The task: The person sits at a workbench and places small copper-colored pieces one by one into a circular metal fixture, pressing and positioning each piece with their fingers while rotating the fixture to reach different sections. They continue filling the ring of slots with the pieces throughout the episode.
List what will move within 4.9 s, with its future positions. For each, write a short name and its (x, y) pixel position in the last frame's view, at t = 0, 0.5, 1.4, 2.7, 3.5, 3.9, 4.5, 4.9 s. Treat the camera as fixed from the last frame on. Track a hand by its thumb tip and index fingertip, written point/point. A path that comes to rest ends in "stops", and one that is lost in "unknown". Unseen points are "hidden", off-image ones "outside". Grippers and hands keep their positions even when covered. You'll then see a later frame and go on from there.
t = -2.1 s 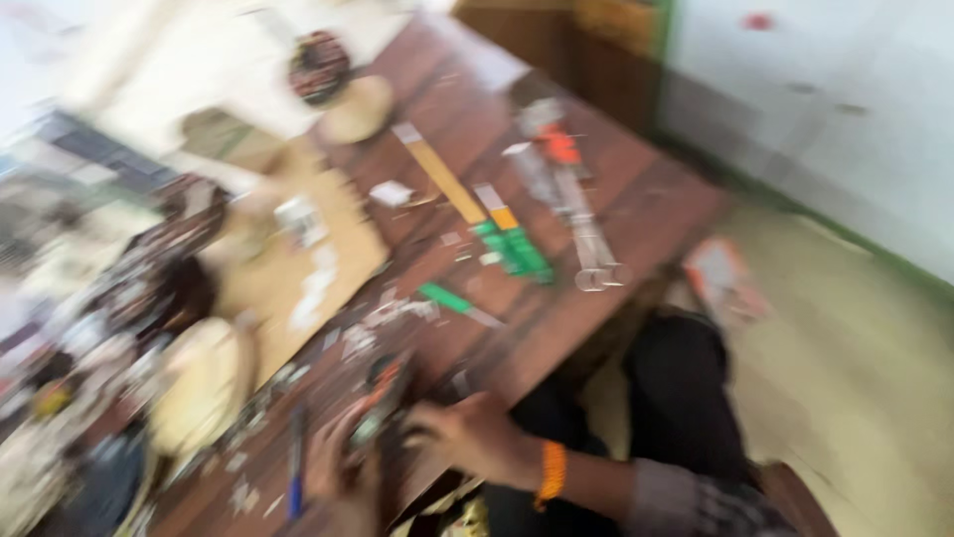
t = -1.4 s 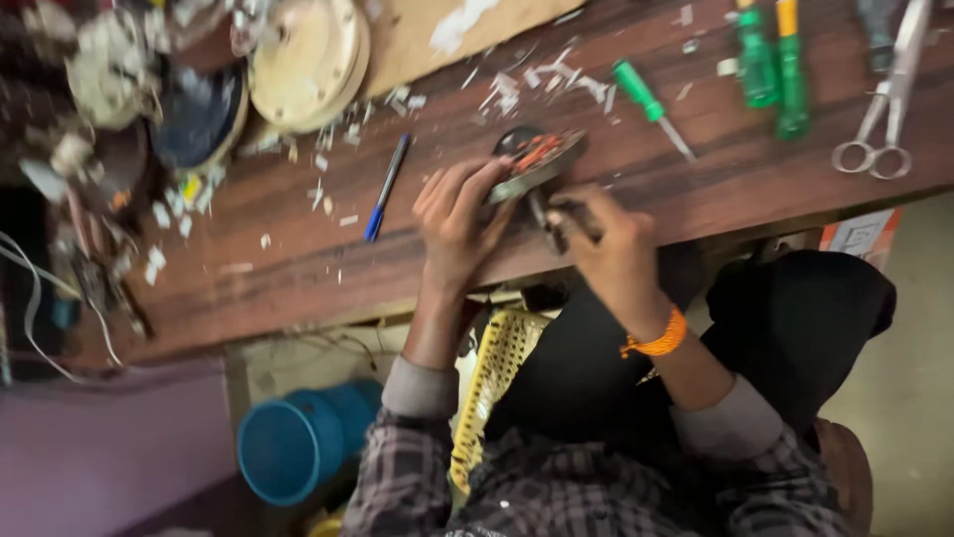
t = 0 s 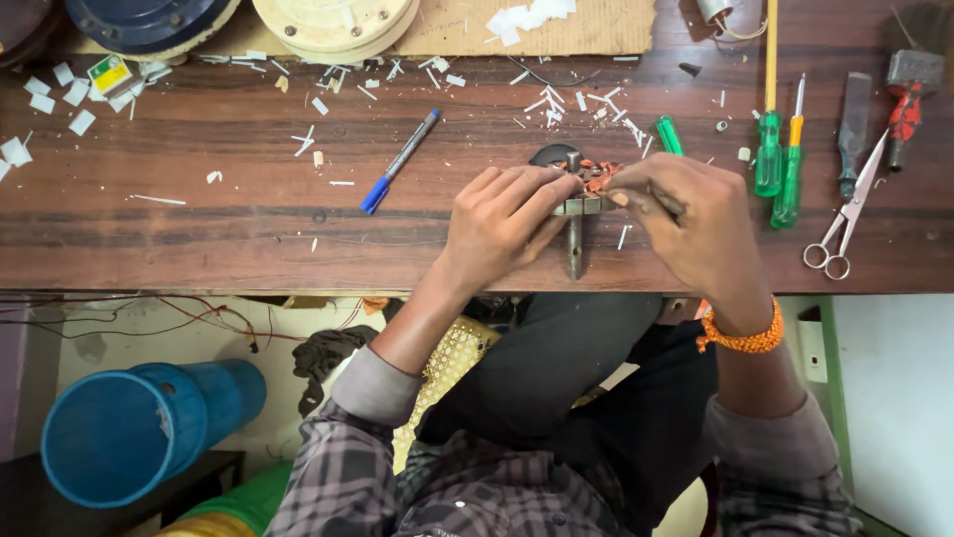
slim dark hand tool: (660, 201) (657, 197) (665, 179) hidden (657, 206) (667, 208) (669, 219) (667, 191)
left hand: (563, 216)/(571, 178) (564, 218)/(572, 179) (566, 221)/(573, 185) (576, 223)/(591, 169) (574, 218)/(584, 180) stops
right hand: (621, 190)/(616, 177) (613, 189)/(611, 176) (618, 174)/(616, 162) (581, 257)/(587, 254) (620, 194)/(620, 180) (626, 199)/(630, 185) (627, 206)/(633, 195) (628, 186)/(627, 175)

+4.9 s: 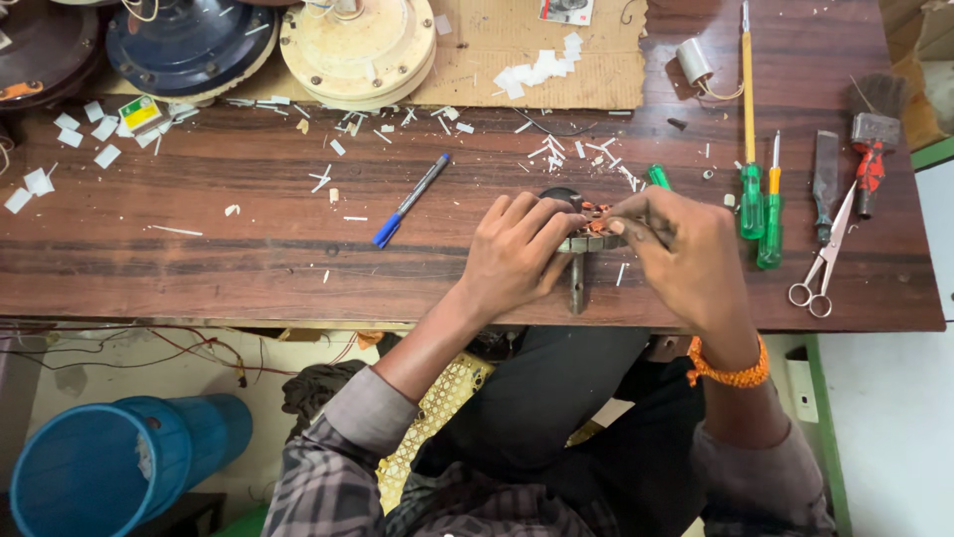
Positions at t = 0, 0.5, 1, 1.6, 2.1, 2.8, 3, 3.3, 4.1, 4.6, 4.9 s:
slim dark hand tool: (653, 227) (613, 175) (609, 254) (634, 302) (646, 247) (651, 240) (648, 208) (620, 166) hidden hidden (656, 285)
left hand: (570, 250)/(577, 220) (581, 213)/(569, 172) (560, 224)/(580, 209) (576, 252)/(591, 208) (567, 251)/(576, 215) (570, 252)/(572, 221) (569, 252)/(570, 222) (579, 253)/(570, 220) (553, 220)/(578, 209) (568, 233)/(574, 207) (576, 253)/(582, 213)
right hand: (617, 221)/(616, 211) (579, 181)/(594, 168) (571, 249)/(585, 235) (607, 291)/(613, 283) (610, 231)/(619, 216) (609, 232)/(613, 220) (608, 200)/(616, 193) (588, 165)/(604, 153) (578, 249)/(586, 236) (579, 290)/(580, 281) (635, 274)/(640, 266)

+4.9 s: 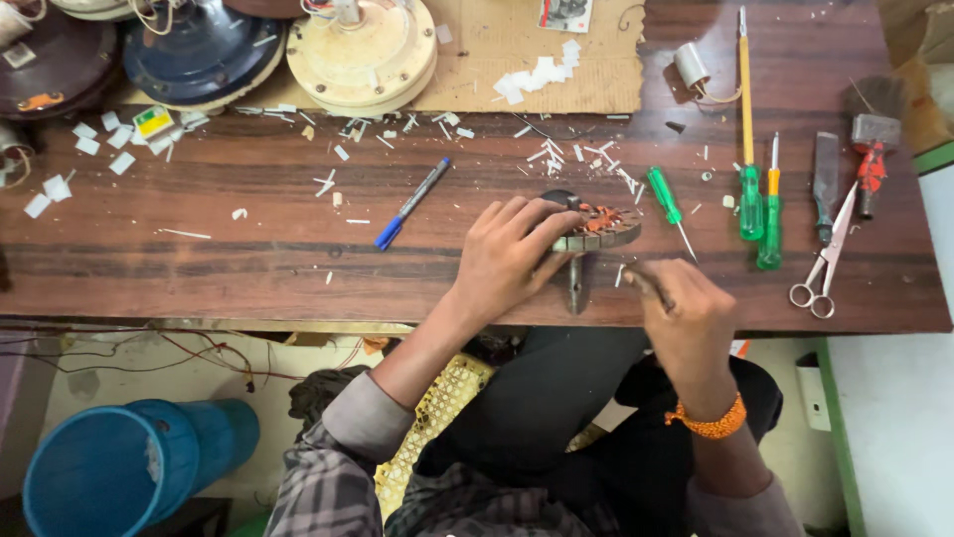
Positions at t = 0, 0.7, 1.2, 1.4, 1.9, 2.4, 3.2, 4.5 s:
slim dark hand tool: (654, 286) (637, 203) (612, 183) (610, 244) (577, 308) (659, 283) (635, 233) hidden
left hand: (574, 254)/(579, 215) (576, 255)/(576, 220) (585, 215)/(595, 187) (557, 223)/(577, 211) (562, 249)/(577, 212) (564, 254)/(576, 217) (562, 257)/(559, 225) (584, 211)/(578, 175)
right hand: (633, 275)/(639, 268) (603, 196)/(609, 186) (581, 190)/(600, 177) (573, 243)/(580, 223) (560, 296)/(566, 287) (631, 269)/(636, 259) (597, 227)/(604, 218) (574, 171)/(600, 162)

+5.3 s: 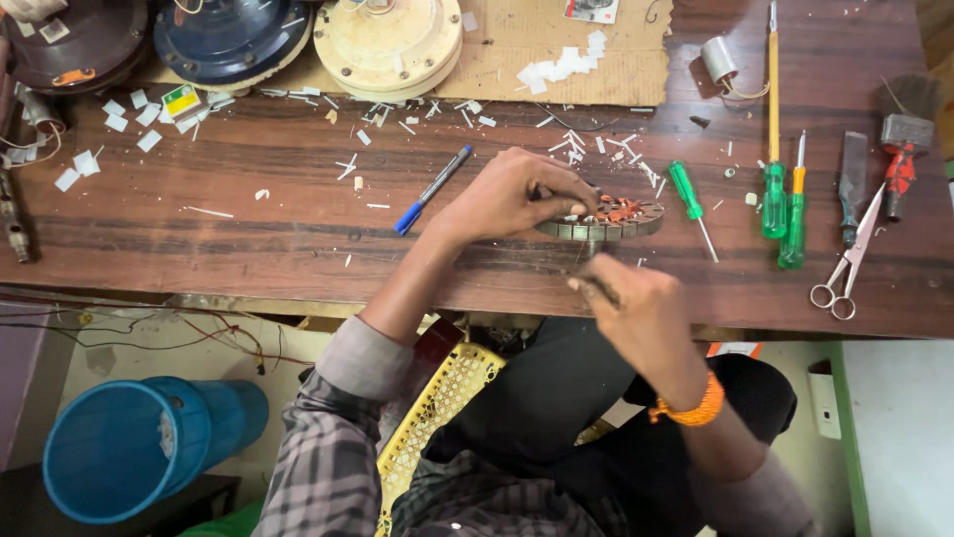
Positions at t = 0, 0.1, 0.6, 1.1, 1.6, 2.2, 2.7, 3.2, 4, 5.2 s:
slim dark hand tool: (601, 288) (606, 286) (668, 261) (648, 189) (637, 236) (628, 281) (643, 299) (660, 243) (633, 184) (674, 244)
left hand: (584, 217)/(598, 203) (590, 235)/(599, 204) (583, 242)/(597, 208) (610, 228)/(592, 188) (586, 216)/(606, 200) (583, 212)/(602, 205) (599, 255)/(606, 202) (585, 245)/(597, 210) (601, 207)/(609, 187) (589, 244)/(598, 210)
right hand: (579, 277)/(593, 273) (589, 275)/(594, 272) (643, 245)/(647, 232) (612, 187)/(631, 177) (598, 238)/(610, 222) (591, 272)/(600, 266) (624, 282)/(630, 279) (633, 229)/(634, 217) (595, 193)/(615, 179) (638, 228)/(641, 220)

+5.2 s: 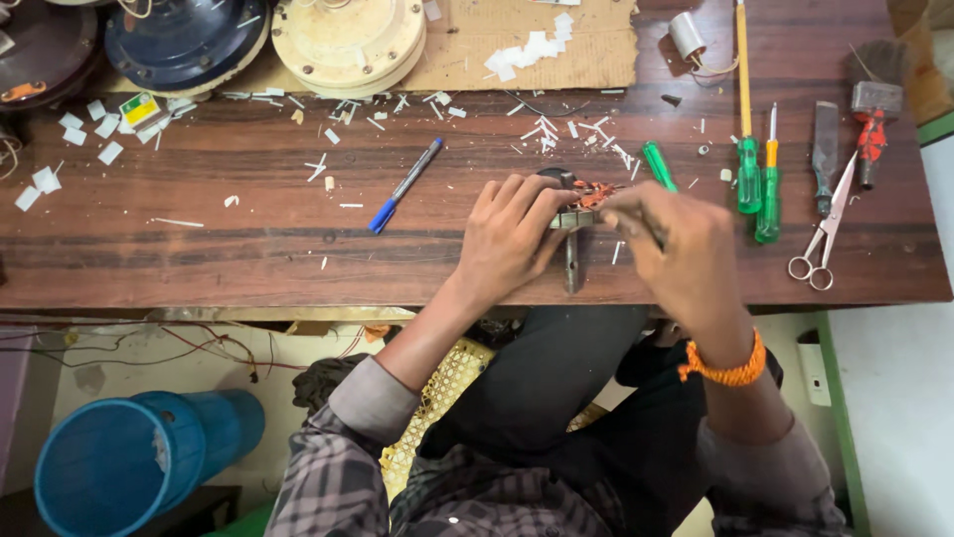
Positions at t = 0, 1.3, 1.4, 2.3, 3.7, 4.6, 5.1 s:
slim dark hand tool: (647, 225) (600, 273) (597, 276) (623, 159) (659, 244) (630, 169) (611, 154)
left hand: (565, 230)/(571, 195) (564, 219)/(579, 189) (570, 240)/(582, 186) (583, 226)/(562, 188) (571, 226)/(573, 195) (578, 230)/(564, 199) (574, 182)/(580, 163)
right hand: (611, 211)/(613, 203) (564, 271)/(571, 260) (582, 268)/(586, 255) (589, 156)/(597, 143) (631, 229)/(632, 216) (598, 161)/(608, 153) (575, 159)/(602, 150)

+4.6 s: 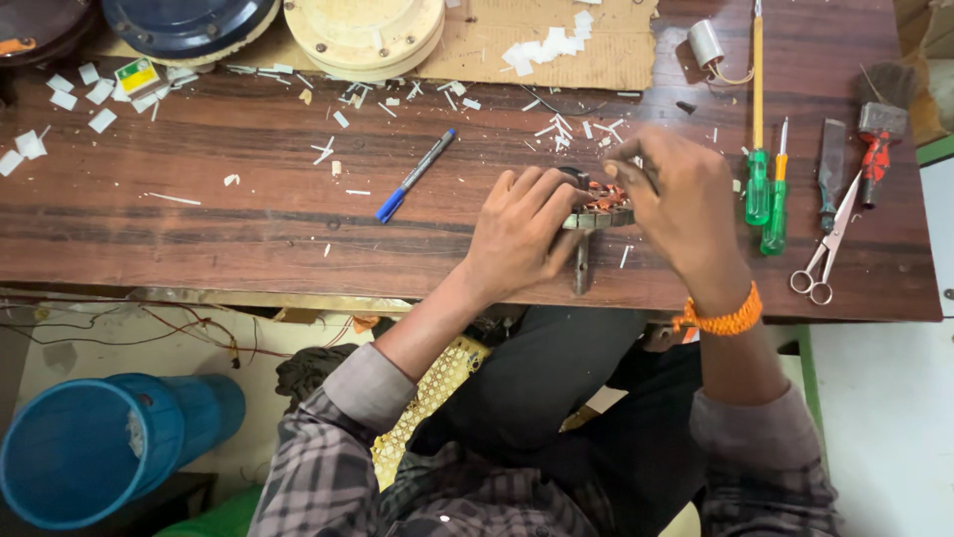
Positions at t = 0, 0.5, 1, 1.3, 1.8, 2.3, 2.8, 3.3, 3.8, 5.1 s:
slim dark hand tool: (642, 175) (625, 158) (639, 230) (646, 268) (644, 214) (661, 235) (654, 197) (658, 185) hidden (592, 272)
left hand: (587, 232)/(575, 201) (585, 184)/(590, 165) (573, 210)/(583, 190) (582, 233)/(588, 192) (574, 229)/(584, 193) (581, 234)/(589, 195) (585, 231)/(590, 194) (584, 231)/(584, 196) (595, 193)/(566, 168) (566, 228)/(570, 192)
right hand: (611, 164)/(621, 157) (589, 161)/(616, 153) (574, 269)/(575, 261) (621, 255)/(633, 251) (613, 202)/(620, 188) (623, 223)/(634, 213) (618, 190)/(626, 181) (623, 176)/(632, 168) (590, 154)/(603, 137) (572, 256)/(575, 248)

